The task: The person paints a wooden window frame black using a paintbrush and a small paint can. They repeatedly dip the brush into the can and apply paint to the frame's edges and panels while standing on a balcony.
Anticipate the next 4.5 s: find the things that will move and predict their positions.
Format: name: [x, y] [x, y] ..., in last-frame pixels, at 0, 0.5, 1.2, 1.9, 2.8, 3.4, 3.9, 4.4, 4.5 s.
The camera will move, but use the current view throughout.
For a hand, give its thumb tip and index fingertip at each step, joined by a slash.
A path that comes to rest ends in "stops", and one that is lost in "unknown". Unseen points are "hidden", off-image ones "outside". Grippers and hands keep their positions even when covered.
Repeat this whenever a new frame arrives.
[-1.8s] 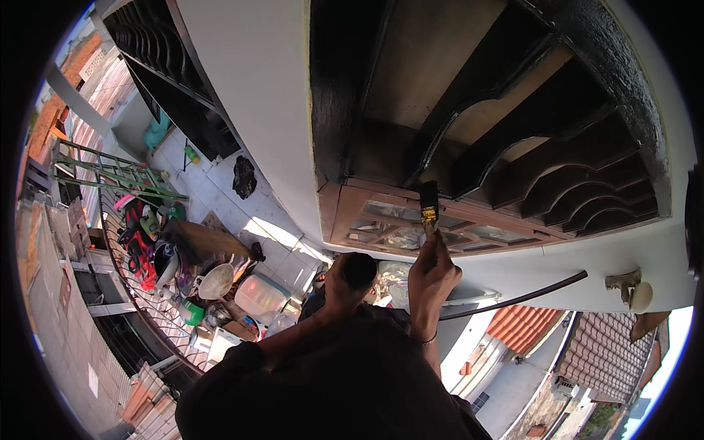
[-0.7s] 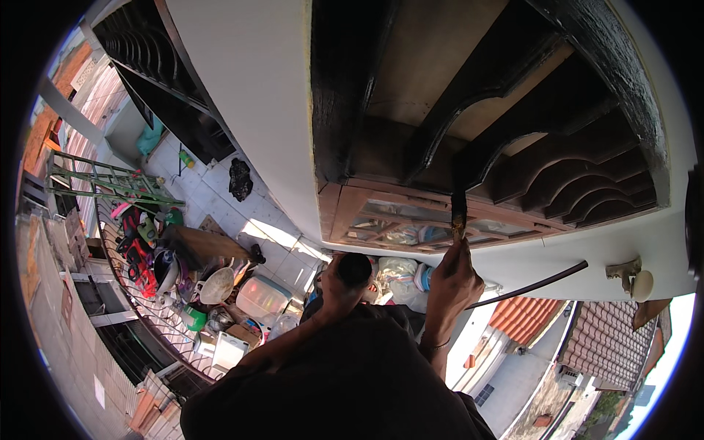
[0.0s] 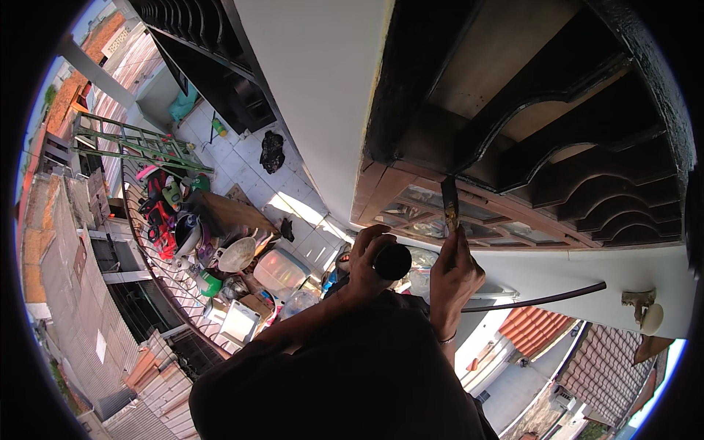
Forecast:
paintbrush with red-tipped handle: [452, 217] [427, 194] [444, 232] [469, 218] [466, 225] [447, 257] [487, 260] [454, 258] [454, 258]
small black paint can: [389, 262] [363, 237] [362, 248] [374, 241] [391, 227] [409, 223] [410, 227] [412, 233] [411, 233]
left hand: [403, 259]/[391, 236] [382, 242]/[359, 220] [380, 251]/[361, 235] [391, 247]/[376, 228] [404, 240]/[387, 213] [419, 230]/[403, 205] [416, 236]/[405, 208] [421, 241]/[409, 212] [420, 242]/[409, 213]
right hand: [453, 238]/[460, 227] [427, 219]/[437, 200] [446, 250]/[456, 243] [493, 236]/[485, 229] [485, 250]/[477, 236] [461, 281]/[463, 270] [505, 273]/[503, 266] [465, 270]/[474, 262] [462, 270]/[471, 262]

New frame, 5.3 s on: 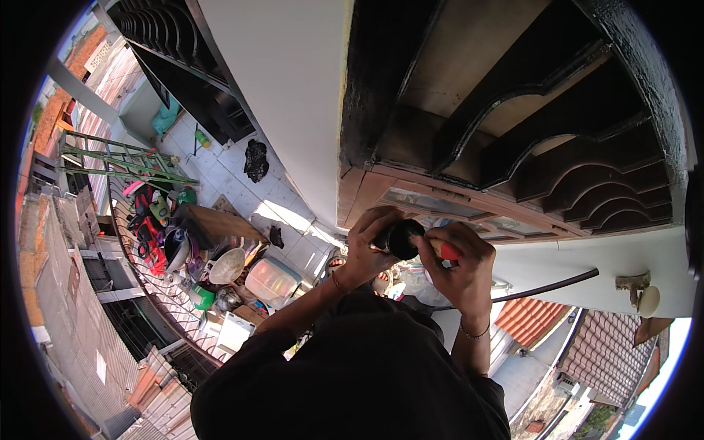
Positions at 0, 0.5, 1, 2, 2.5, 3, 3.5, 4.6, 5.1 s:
paintbrush with red-tipped handle: [427, 242] [431, 239] [447, 232] [455, 216] [399, 214] [415, 216] [403, 213] [413, 201] [419, 206]
small black paint can: [400, 239] [402, 237] [389, 224] [369, 212] [356, 218] [353, 218] [354, 220] [348, 221] [345, 220]
left hand: [410, 248]/[402, 214] [412, 247]/[402, 213] [400, 237]/[387, 206] [382, 223]/[366, 196] [370, 229]/[354, 205] [367, 231]/[351, 206] [367, 233]/[350, 208] [363, 229]/[342, 208] [361, 228]/[340, 208]
right hand: [420, 240]/[429, 234] [426, 232]/[435, 231] [468, 225]/[463, 226] [469, 232]/[471, 226] [395, 234]/[402, 223] [409, 229]/[419, 217] [400, 225]/[405, 217] [426, 212]/[420, 212] [422, 223]/[423, 221]

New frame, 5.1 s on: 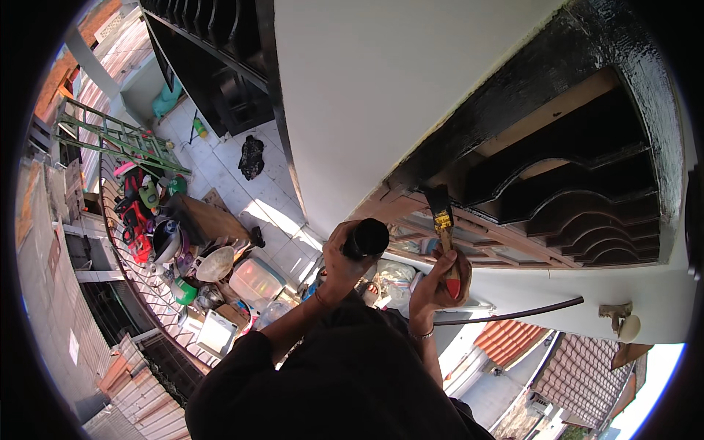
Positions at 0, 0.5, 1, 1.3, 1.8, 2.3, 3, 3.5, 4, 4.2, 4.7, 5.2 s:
paintbrush with red-tipped handle: [445, 234] [424, 241] [426, 233] [451, 244] [426, 231] [438, 233] [438, 236] [414, 238] [447, 242] [450, 246] [454, 247] [478, 254]
small black paint can: [367, 239] [370, 239] [368, 237] [365, 237] [367, 239] [359, 236] [357, 239] [357, 241] [354, 242] [358, 243] [375, 253] [378, 256]
left hand: [382, 248]/[363, 226] [382, 250]/[365, 224] [381, 250]/[366, 223] [378, 249]/[363, 223] [382, 247]/[366, 225] [376, 246]/[359, 223] [376, 246]/[359, 227] [376, 248]/[359, 228] [374, 252]/[357, 230] [379, 252]/[361, 232] [393, 262]/[379, 242] [395, 265]/[382, 244]
right hand: [448, 250]/[447, 248] [431, 256]/[432, 254] [433, 252]/[434, 248] [454, 260]/[454, 256] [430, 246]/[433, 244] [438, 250]/[443, 247] [432, 252]/[444, 249] [416, 251]/[427, 246] [435, 256]/[447, 248] [436, 261]/[451, 252] [442, 267]/[452, 254] [469, 269]/[482, 260]

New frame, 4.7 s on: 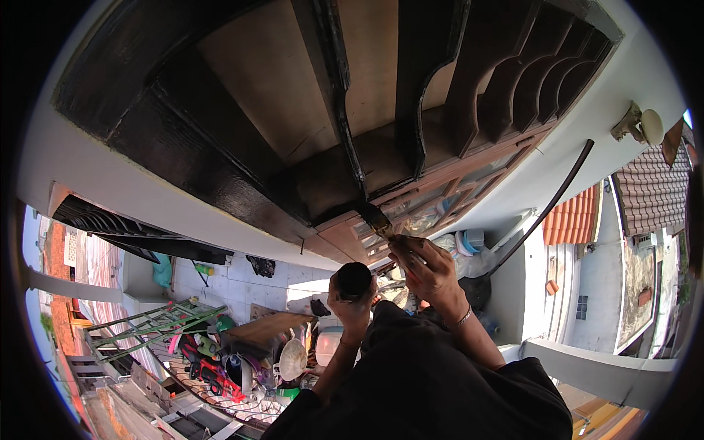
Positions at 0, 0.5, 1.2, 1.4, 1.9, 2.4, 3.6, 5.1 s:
paintbrush with red-tipped handle: [392, 236] [416, 225] [387, 234] [432, 213] [391, 215] [398, 232] [459, 199] [461, 189]
small black paint can: [353, 282] [357, 282] [358, 283] [363, 277] [350, 272] hidden [426, 279] [418, 284]
left hand: [373, 278]/[350, 271] [377, 278]/[354, 270] [380, 279]/[355, 272] [383, 275]/[359, 267] [371, 264]/[349, 251] [372, 268]/[351, 256] [440, 274]/[417, 268] [433, 278]/[410, 275]
right hand: [399, 259]/[390, 247] [422, 241]/[421, 229] [389, 248]/[395, 237] [431, 224]/[437, 213] [384, 239]/[388, 221] [395, 251]/[402, 236] [467, 208]/[467, 194] [459, 202]/[464, 186]

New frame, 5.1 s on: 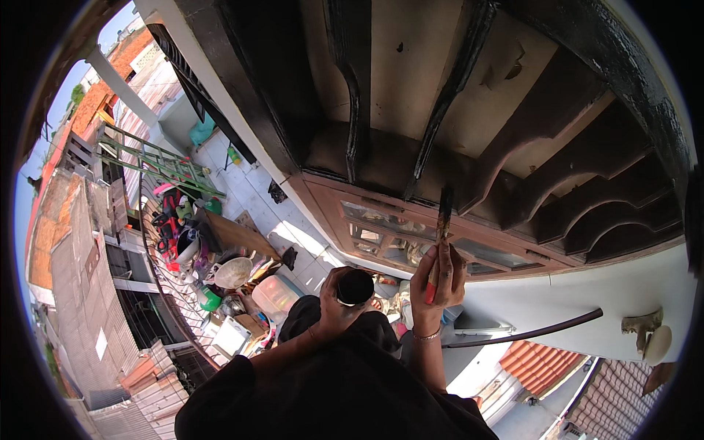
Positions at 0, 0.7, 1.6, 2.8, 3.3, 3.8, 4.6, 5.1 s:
paintbrush with red-tipped handle: [440, 239] [452, 258] [443, 264] [418, 240] [428, 242] [414, 245] [425, 243] [431, 244]
small black paint can: [353, 287] [355, 292] [353, 298] [356, 268] stops
left hand: [369, 294]/[353, 274] [369, 297]/[353, 279] [368, 302]/[351, 284] [372, 277]/[356, 255] [371, 276]/[357, 250] stops
right hand: [432, 249]/[443, 237] [442, 265]/[452, 261] [440, 265]/[434, 266] [419, 249]/[426, 240] [426, 246]/[434, 241] [417, 250]/[422, 247] [429, 249]/[432, 251] [437, 247]/[440, 247]

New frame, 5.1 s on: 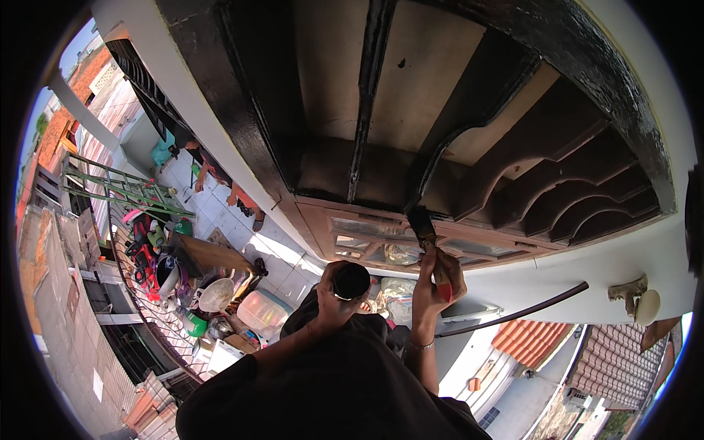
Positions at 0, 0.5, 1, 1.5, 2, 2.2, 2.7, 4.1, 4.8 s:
paintbrush with red-tipped handle: [431, 251] [433, 248] [431, 254] [427, 259] [450, 260] [447, 256] [455, 258] [447, 257] [435, 260]
right hand: [437, 253]/[440, 253] [434, 251]/[438, 253] [421, 257]/[427, 255] [428, 261]/[432, 260] [446, 263]/[450, 257] [447, 263]/[451, 256] [447, 260]/[450, 254] [448, 263]/[452, 256] [435, 263]/[438, 257]

